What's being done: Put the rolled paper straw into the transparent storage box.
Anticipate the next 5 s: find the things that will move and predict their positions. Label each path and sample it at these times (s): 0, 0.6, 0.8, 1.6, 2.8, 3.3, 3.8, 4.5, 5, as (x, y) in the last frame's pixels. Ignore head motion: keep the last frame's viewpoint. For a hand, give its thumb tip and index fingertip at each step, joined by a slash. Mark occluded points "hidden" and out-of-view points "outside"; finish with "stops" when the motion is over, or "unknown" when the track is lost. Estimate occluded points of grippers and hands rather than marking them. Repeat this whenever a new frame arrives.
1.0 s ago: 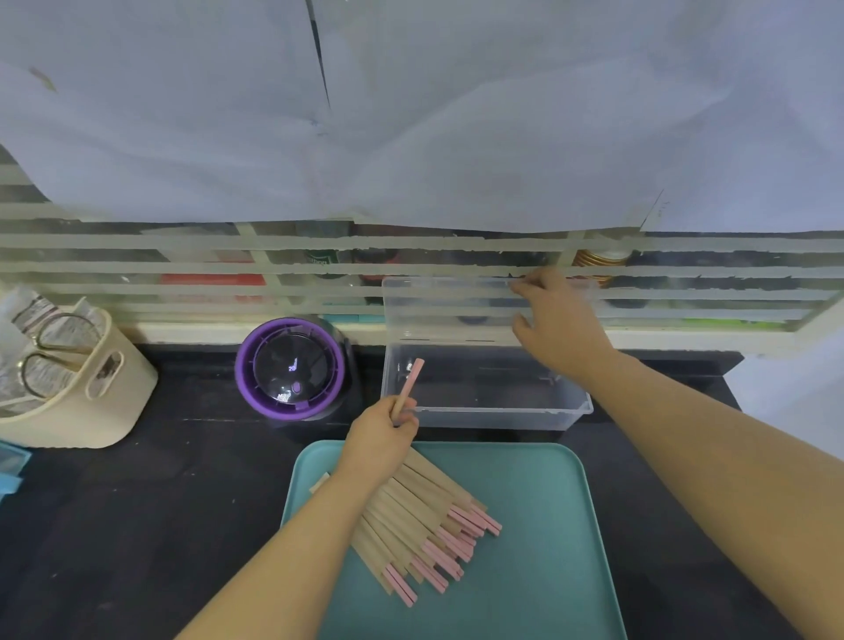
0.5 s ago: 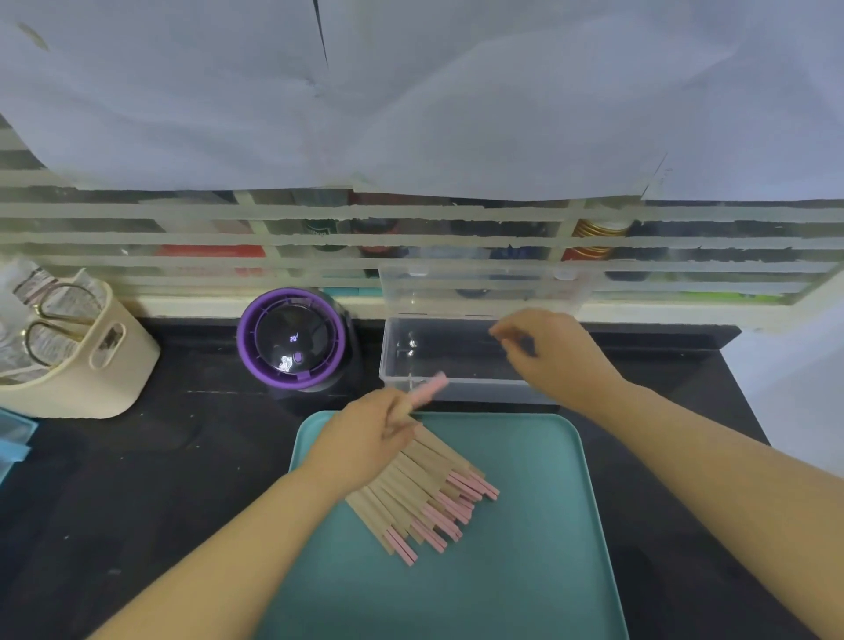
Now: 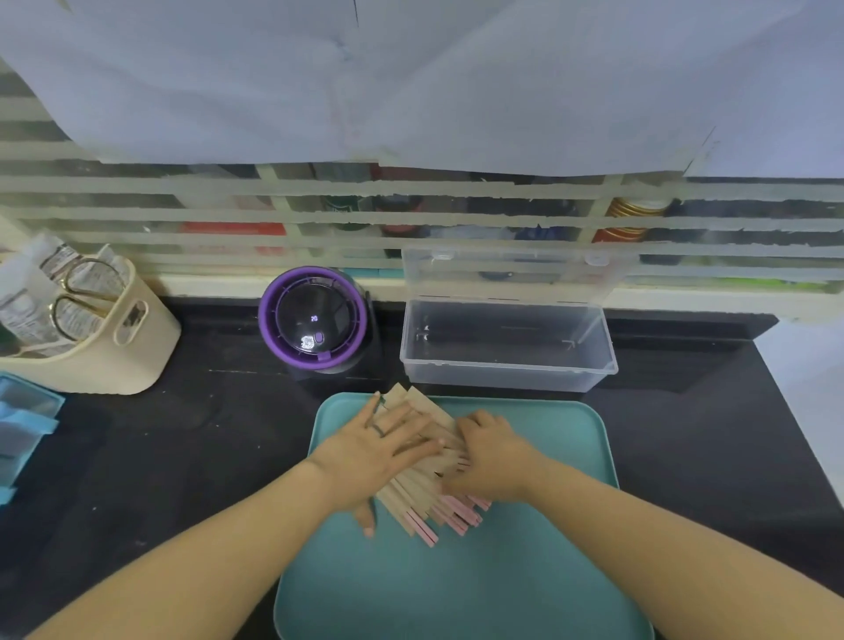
bunch of paper-wrapped pink straws: (422, 468) (420, 474) (425, 480) (453, 385) (475, 343) stops
left hand: (377, 521)/(441, 428) (422, 495)/(437, 421) (427, 500)/(429, 440) (450, 404)/(439, 325) (425, 355)/(430, 356) (423, 354)/(429, 356) (423, 355)/(429, 356) (421, 353)/(425, 339) (437, 354)/(446, 340)
right hand: (438, 479)/(455, 442) (420, 507)/(438, 436) (426, 497)/(438, 447) (495, 405)/(498, 385) (493, 338)/(491, 349) (532, 335)/(538, 351) (538, 337)/(534, 347) (552, 266)/(552, 226) (564, 371)/(545, 342)

